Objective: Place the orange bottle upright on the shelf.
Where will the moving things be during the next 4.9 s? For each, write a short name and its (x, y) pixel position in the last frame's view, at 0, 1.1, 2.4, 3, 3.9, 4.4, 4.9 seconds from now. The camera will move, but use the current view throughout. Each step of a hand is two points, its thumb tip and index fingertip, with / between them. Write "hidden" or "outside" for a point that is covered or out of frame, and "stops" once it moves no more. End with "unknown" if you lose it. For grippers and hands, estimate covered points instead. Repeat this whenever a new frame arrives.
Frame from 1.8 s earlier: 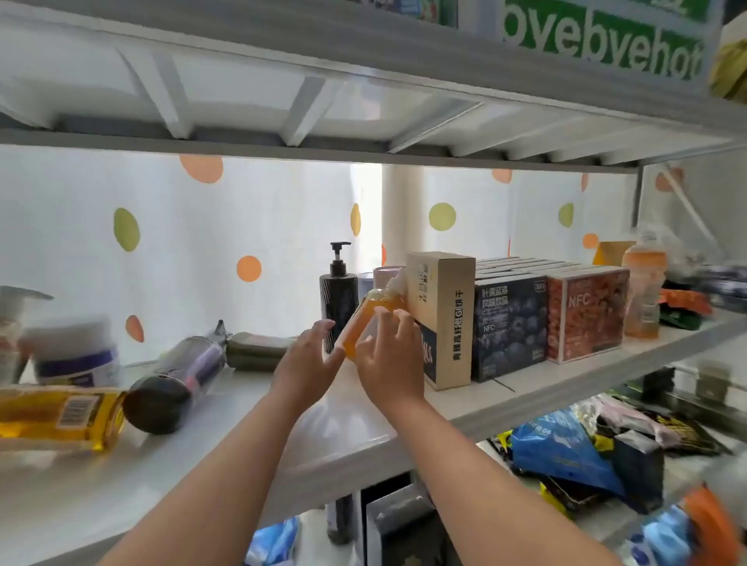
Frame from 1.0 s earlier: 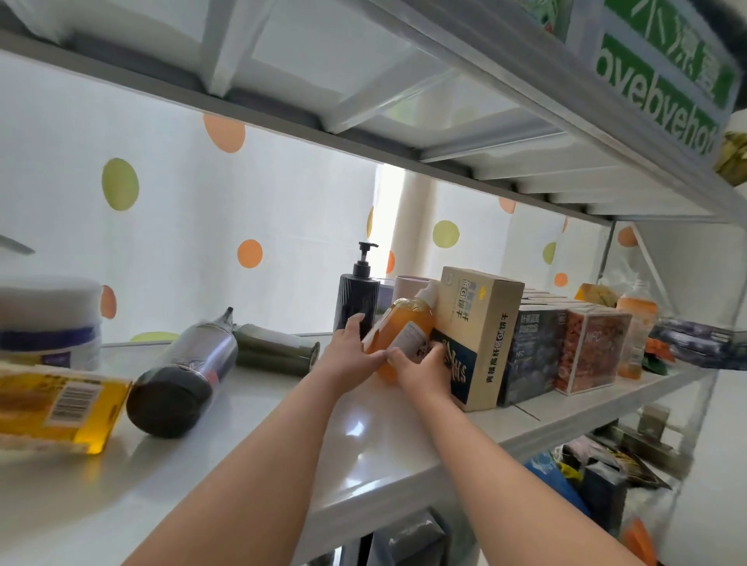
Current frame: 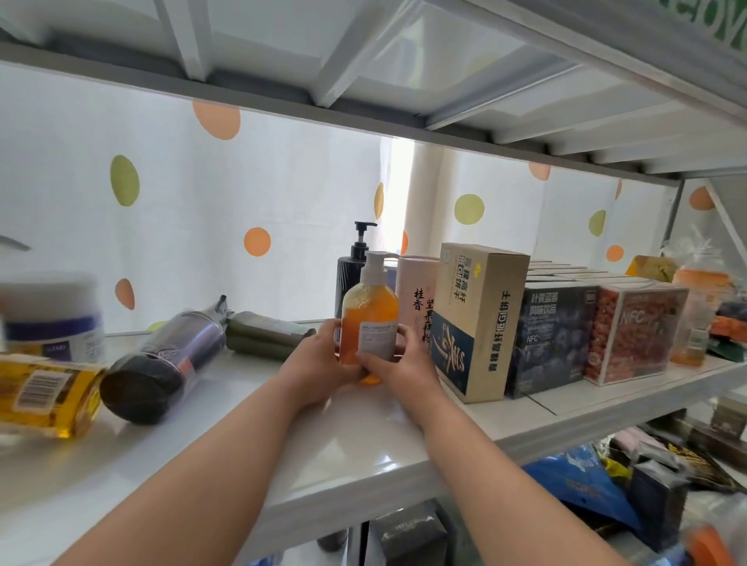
orange pump bottle with black-and-white character label: (369, 326) (372, 328) (373, 327) (364, 338) (379, 336) (396, 338) (399, 341)
left hand: (371, 369)/(348, 322) (392, 346)/(370, 318) (355, 330)/(347, 318) (382, 330)/(347, 311) (369, 345)/(368, 329) (392, 362)/(382, 329) (398, 367)/(384, 328)
right hand: (357, 355)/(384, 322) (380, 327)/(387, 307) (366, 326)/(382, 318) (347, 363)/(381, 310) (361, 387)/(385, 332) (367, 380)/(406, 332) (372, 378)/(410, 331)

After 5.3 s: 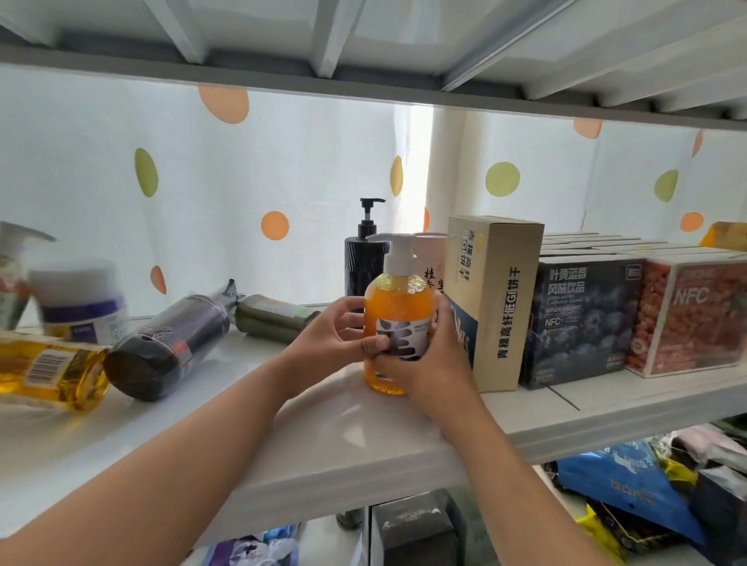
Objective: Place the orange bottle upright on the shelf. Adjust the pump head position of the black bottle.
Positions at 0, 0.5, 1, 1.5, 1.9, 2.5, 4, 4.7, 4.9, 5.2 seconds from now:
black ribbed pump bottle: (361, 267) (361, 267) (361, 267) (363, 279) (357, 280) (348, 282) (352, 285) (350, 281) stops
left hand: (394, 342)/(381, 305) (344, 249)/(338, 237) (366, 240)/(346, 221) (376, 251)/(357, 227) (366, 250)/(361, 239) (344, 256)/(349, 234) (354, 240)/(352, 230) (333, 207)/(324, 199) (324, 207)/(324, 206) (283, 227)/(283, 227)
right hand: (367, 347)/(430, 281) (381, 209)/(400, 181) (379, 170)/(376, 176) (373, 198)/(363, 198) (365, 187)/(355, 198) (347, 198)/(339, 200) (368, 203)/(364, 202) (344, 193)/(361, 184) (340, 188)/(357, 187) (305, 194)/(323, 198)

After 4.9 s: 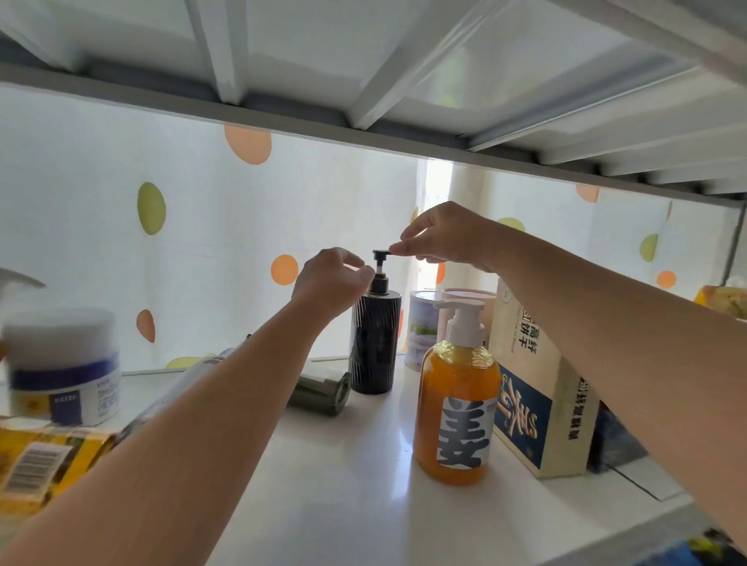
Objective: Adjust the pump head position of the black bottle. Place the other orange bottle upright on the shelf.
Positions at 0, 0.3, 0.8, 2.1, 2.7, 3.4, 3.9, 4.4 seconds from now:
left hand: (366, 263)/(361, 260) (329, 286)/(323, 283) (183, 337)/(173, 325) outside outside outside outside outside
right hand: (390, 245)/(401, 244) (364, 254)/(376, 257) (266, 319)/(268, 312) outside outside outside outside outside

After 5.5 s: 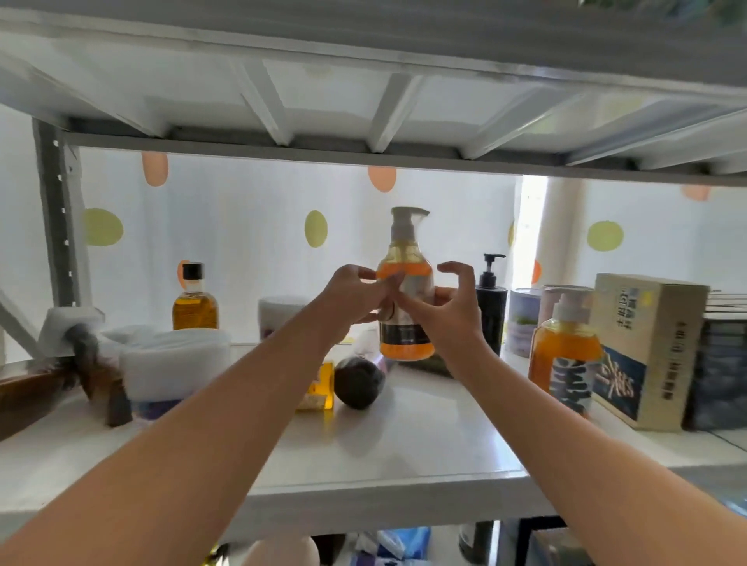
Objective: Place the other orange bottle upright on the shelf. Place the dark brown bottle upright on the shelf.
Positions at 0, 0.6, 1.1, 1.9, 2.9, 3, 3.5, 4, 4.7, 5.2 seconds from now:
orange pump bottle with gold label: (405, 301) (488, 356) (493, 363) (494, 363) (503, 362) (505, 361) (517, 362) stops
left hand: (407, 270)/(391, 283) (489, 332)/(459, 326) (497, 347)/(484, 333) (488, 391)/(478, 341) (520, 420)/(500, 376) (521, 418)/(506, 378) (531, 415)/(511, 381) (534, 416)/(516, 381) (466, 388)/(469, 377) (390, 308)/(391, 307)
right hand: (388, 285)/(434, 263) (475, 347)/(503, 323) (483, 368)/(510, 332) (500, 407)/(507, 357) (537, 388)/(570, 369) (545, 388)/(568, 370) (553, 387)/(574, 371) (554, 388)/(579, 375) (557, 371)/(587, 365) (415, 361)/(423, 358)

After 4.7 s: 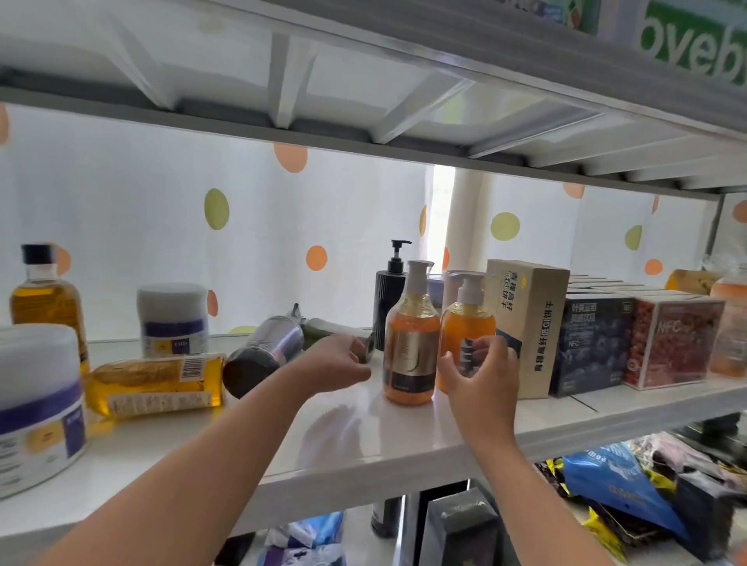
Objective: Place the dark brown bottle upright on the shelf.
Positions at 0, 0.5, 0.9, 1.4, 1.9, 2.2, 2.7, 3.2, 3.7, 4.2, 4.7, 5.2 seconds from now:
dark brown pump bottle: (264, 351) (264, 351) (264, 351) (263, 360) (273, 329) (277, 328) (278, 329) (264, 329) (257, 328) (259, 328) (273, 328) (279, 329)
left hand: (364, 374)/(368, 362) (284, 295)/(288, 294) (286, 308)/(273, 310) (272, 319)/(260, 343) (276, 306)/(263, 290) (278, 315)/(266, 291) (288, 317)/(269, 288) (246, 320)/(247, 293) (223, 323)/(227, 299) (249, 315)/(241, 296) (265, 311)/(253, 287) (281, 318)/(263, 290)
right hand: (445, 352)/(470, 344) (310, 349)/(320, 345) (273, 310)/(285, 350) (260, 323)/(293, 328) (259, 336)/(303, 288) (256, 351)/(297, 289) (260, 359)/(298, 314) (250, 365)/(284, 333) (265, 364)/(281, 333) (250, 360)/(277, 331) (271, 349)/(299, 314) (265, 363)/(301, 318)

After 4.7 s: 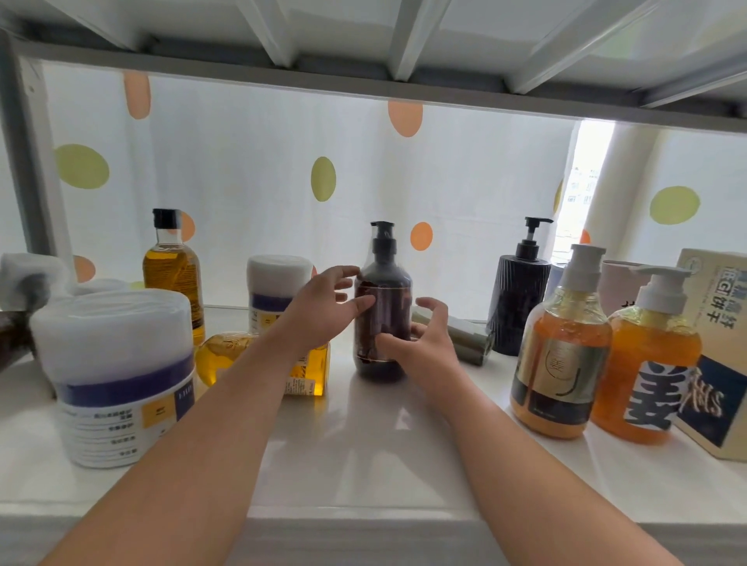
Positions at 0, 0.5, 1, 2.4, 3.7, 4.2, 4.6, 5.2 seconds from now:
dark brown pump bottle: (383, 315) (389, 317) (385, 316) (393, 320) (379, 304) (371, 301) (372, 301) (365, 299)
left hand: (374, 294)/(361, 266) (392, 305)/(371, 270) (386, 301)/(360, 265) (406, 311)/(387, 276) (406, 286)/(367, 272) (390, 305)/(358, 265) (391, 306)/(355, 273) (382, 306)/(348, 275)
right hand: (378, 339)/(409, 301) (371, 354)/(411, 305) (371, 357)/(415, 292) (370, 350)/(407, 293) (362, 340)/(394, 303) (358, 338)/(383, 299) (362, 341)/(379, 311) (413, 321)/(426, 291)

